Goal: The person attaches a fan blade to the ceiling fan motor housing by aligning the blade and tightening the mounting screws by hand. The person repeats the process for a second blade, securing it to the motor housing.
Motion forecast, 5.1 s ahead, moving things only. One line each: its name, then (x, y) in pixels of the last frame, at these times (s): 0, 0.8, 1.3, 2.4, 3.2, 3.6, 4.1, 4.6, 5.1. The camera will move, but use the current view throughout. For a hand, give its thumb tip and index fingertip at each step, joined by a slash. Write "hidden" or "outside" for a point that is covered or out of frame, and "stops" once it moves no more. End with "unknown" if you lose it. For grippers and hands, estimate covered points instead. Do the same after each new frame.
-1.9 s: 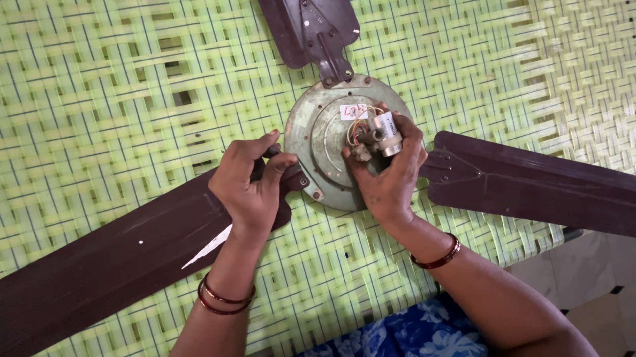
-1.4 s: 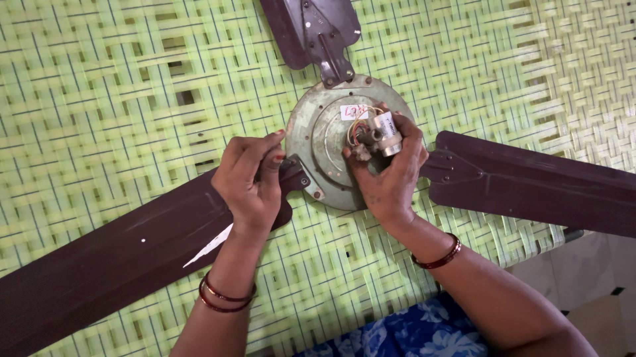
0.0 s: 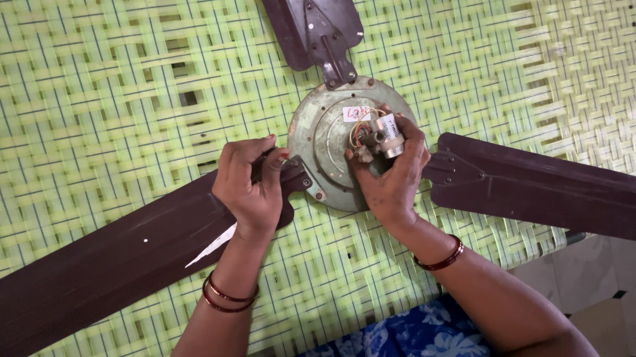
small black-handled screwdriver: (267, 157) (267, 172) (267, 175) (277, 149) (279, 147) (275, 147) (275, 149) (275, 149) (280, 155)
left hand: (283, 145)/(270, 138) (284, 148)/(277, 145) (285, 148)/(279, 140) (288, 151)/(273, 150) (286, 146)/(289, 133) (286, 146)/(277, 139) (287, 147)/(279, 140) (285, 148)/(279, 141) (298, 153)/(282, 150)

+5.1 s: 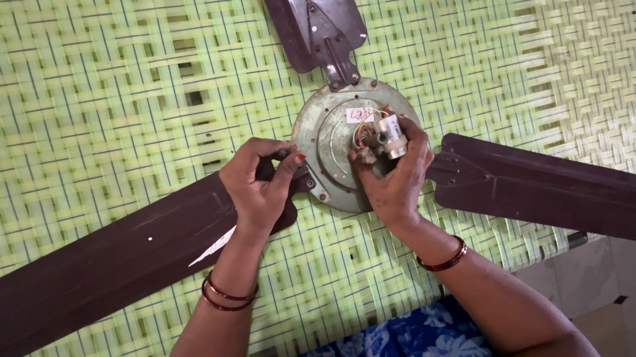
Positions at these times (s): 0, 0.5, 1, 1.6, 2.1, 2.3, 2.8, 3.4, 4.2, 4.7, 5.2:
small black-handled screwdriver: (283, 154) (283, 150) (279, 149) (278, 150) (276, 149) (278, 150) (279, 151) (283, 153) (283, 149) (267, 140) (275, 146)
left hand: (301, 151)/(285, 148) (295, 150)/(293, 136) (288, 150)/(291, 135) (293, 153)/(286, 142) (295, 152)/(286, 142) (297, 154)/(287, 141) (297, 154)/(291, 141) (299, 157)/(294, 142) (297, 155)/(297, 142) (284, 144)/(285, 135) (292, 152)/(289, 142)

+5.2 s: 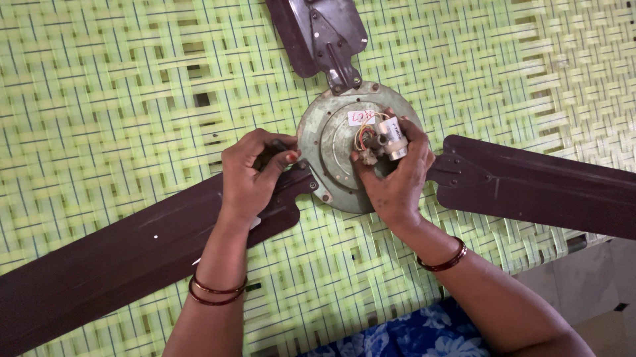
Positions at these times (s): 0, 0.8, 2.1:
small black-handled screwdriver: (279, 147) (283, 151) (288, 158)
left hand: (296, 153)/(293, 143) (297, 158)/(298, 144) (300, 165)/(303, 149)

